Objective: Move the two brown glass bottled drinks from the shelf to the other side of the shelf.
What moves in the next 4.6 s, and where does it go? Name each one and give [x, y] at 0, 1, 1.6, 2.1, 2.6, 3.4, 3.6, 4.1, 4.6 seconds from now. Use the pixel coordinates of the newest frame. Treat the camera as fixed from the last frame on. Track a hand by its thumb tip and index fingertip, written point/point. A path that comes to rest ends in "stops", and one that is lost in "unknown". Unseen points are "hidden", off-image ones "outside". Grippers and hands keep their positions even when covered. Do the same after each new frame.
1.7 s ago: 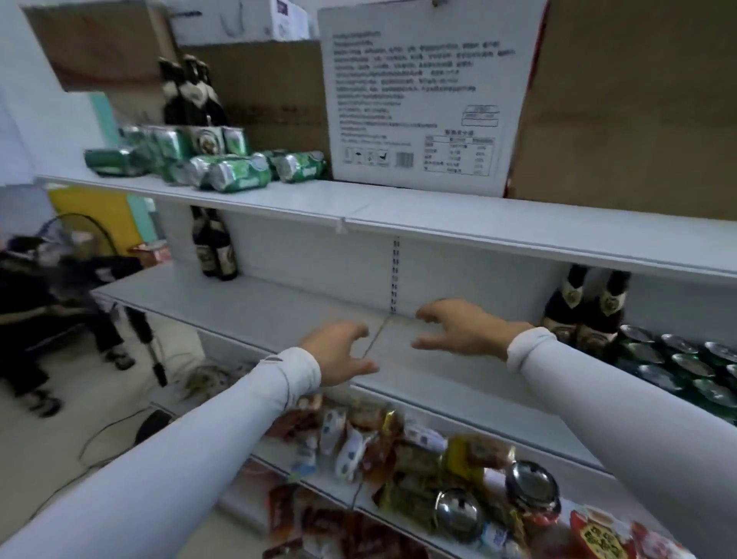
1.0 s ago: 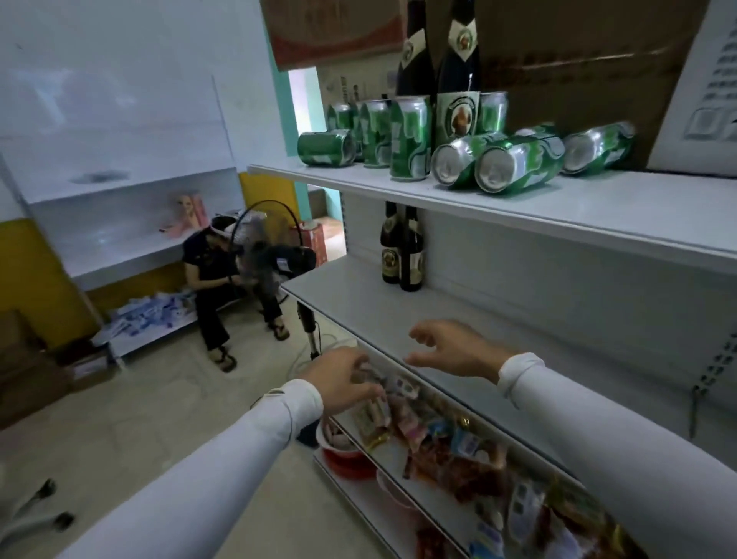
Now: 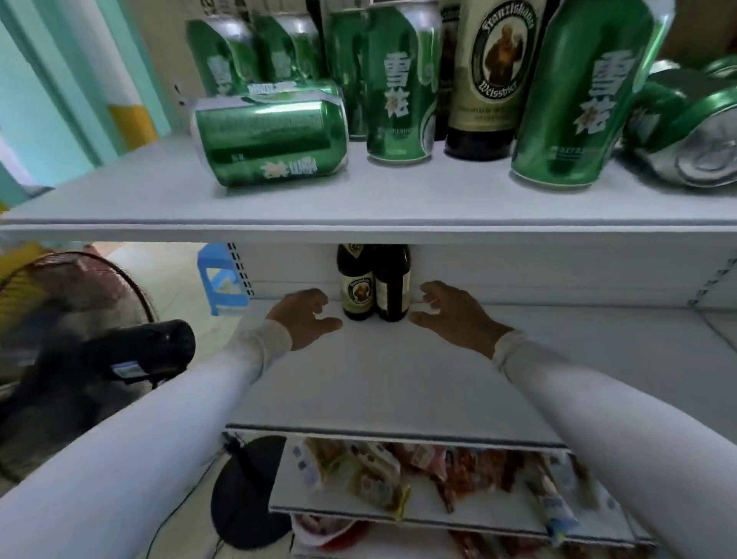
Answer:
brown glass beer bottle: [357, 282] [354, 290] [342, 308] [337, 312] [526, 398] outside outside outside outside
brown glass beer bottle: [393, 282] [390, 289] [392, 300] [390, 309] [656, 435] hidden hidden outside outside
left hand: [343, 323]/[326, 304] [363, 297]/[341, 274] [347, 325]/[333, 294] [355, 326]/[336, 294] [548, 436]/[542, 386] unknown
right hand: [407, 316]/[420, 288] [383, 304]/[394, 273] [378, 312]/[403, 287] [369, 319]/[396, 292] [599, 429]/[659, 412] unknown

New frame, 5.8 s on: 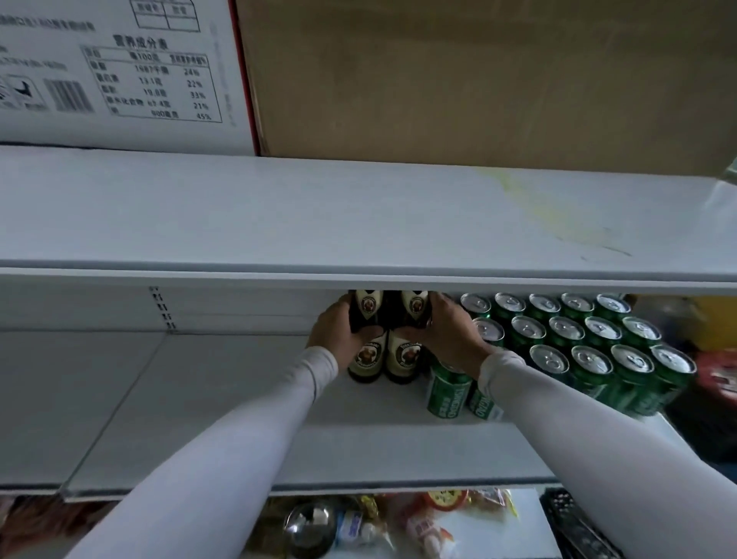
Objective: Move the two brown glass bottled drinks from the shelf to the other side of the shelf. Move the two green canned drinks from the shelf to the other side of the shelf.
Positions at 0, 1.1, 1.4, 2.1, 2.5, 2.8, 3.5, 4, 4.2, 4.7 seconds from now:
left hand: [383, 328]/[361, 302] outside unknown
right hand: [395, 332]/[419, 309] outside unknown

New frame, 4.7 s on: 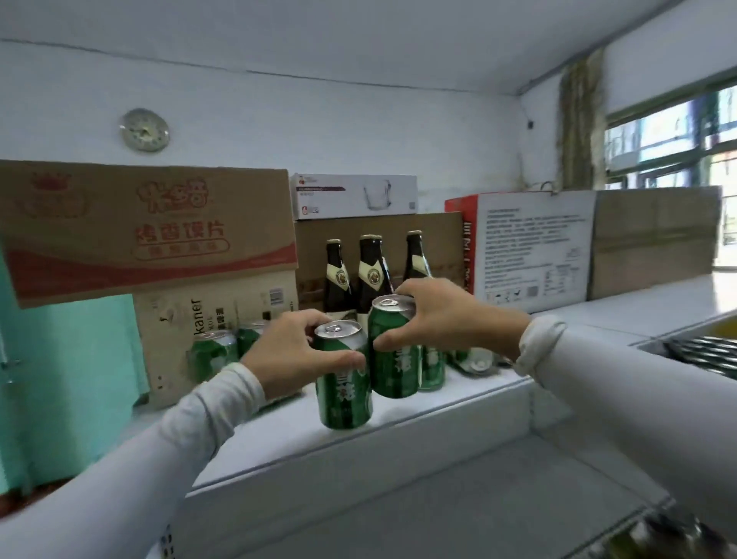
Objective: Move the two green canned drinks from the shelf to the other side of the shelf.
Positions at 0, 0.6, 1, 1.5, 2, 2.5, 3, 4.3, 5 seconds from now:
green drink can: [342, 376] outside outside outside [700, 415] [677, 405] [633, 400] [615, 387] [680, 378]
green drink can: [395, 347] outside outside outside [726, 403] [675, 401] [642, 393] [621, 385] [693, 372]
left hand: [364, 360]/[349, 331] outside outside outside [708, 414]/[672, 401] [688, 403]/[637, 399] [636, 401]/[598, 388] [625, 392]/[585, 385] [726, 436]/[679, 425]
right hand: [373, 344]/[402, 325] outside outside outside [723, 406]/[698, 385] [674, 408]/[652, 390] [638, 399]/[621, 380] [622, 398]/[605, 377] [714, 416]/[675, 400]

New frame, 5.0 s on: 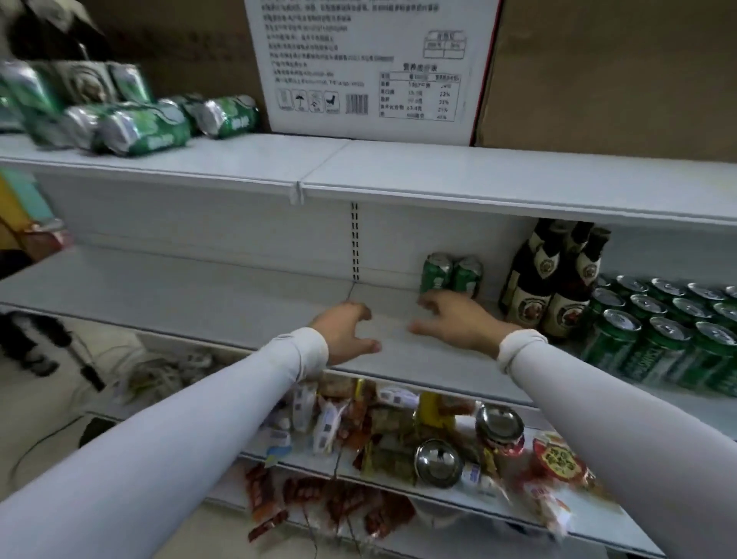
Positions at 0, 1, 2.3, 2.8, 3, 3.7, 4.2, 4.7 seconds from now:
green drink can: hidden outside [34, 95] [26, 100] outside outside outside outside
left hand: [381, 343]/[368, 314] outside outside outside outside outside outside outside
right hand: [406, 325]/[417, 298] outside [0, 72]/[27, 57] outside/[31, 77] outside outside/[3, 85] outside outside

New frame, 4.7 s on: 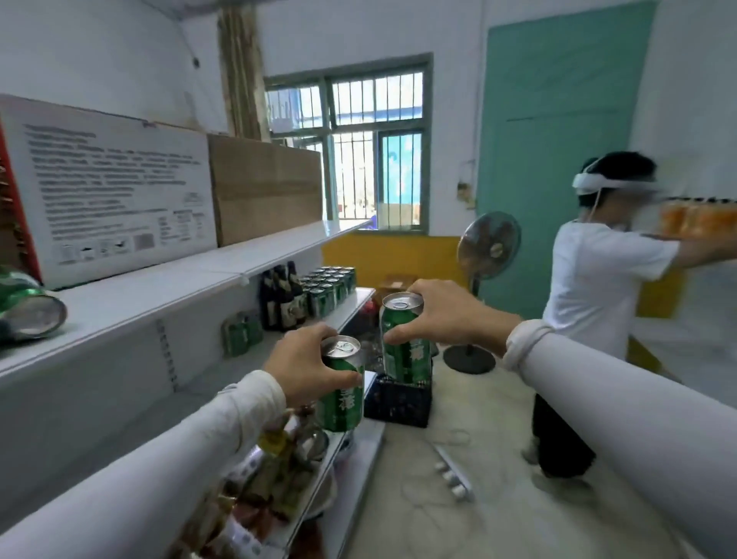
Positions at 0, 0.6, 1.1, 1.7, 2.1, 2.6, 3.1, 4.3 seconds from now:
green drink can: [341, 384] [376, 366] [319, 331] [279, 335] [264, 338] [258, 336] [256, 338] hidden
green drink can: [405, 339] [412, 346] [340, 310] [295, 317] [279, 321] [274, 322] [274, 321] hidden
left hand: [366, 377]/[345, 342] [390, 362]/[371, 343] [328, 327]/[310, 321] [287, 330]/[262, 326] [273, 333]/[248, 331] [269, 328]/[243, 327] [266, 333]/[240, 329] [276, 365]/[229, 360]
right hand: [379, 336]/[406, 314] [401, 349]/[410, 333] [333, 315]/[334, 304] [290, 325]/[281, 316] [274, 329]/[268, 322] [269, 330]/[264, 321] [269, 330]/[264, 321] [280, 339]/[241, 330]

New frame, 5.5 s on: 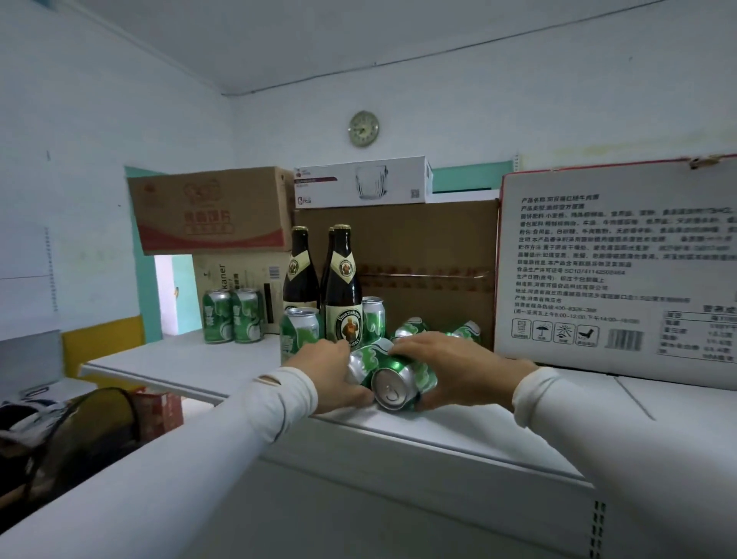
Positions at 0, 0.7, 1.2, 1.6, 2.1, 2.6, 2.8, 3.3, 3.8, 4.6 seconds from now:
green drink can: [366, 362] [402, 364] [423, 361] [419, 360] [599, 490] hidden hidden outside outside outside
green drink can: [403, 382] [465, 372] [468, 369] [471, 371] outside hidden hidden outside outside outside
left hand: [374, 394]/[343, 364] [390, 350]/[420, 313] [436, 346]/[434, 309] [444, 352]/[422, 335] [645, 515]/[621, 450] unknown
right hand: [409, 405]/[385, 345] [458, 359]/[472, 350] [448, 354]/[470, 341] [447, 359]/[490, 356] outside unknown

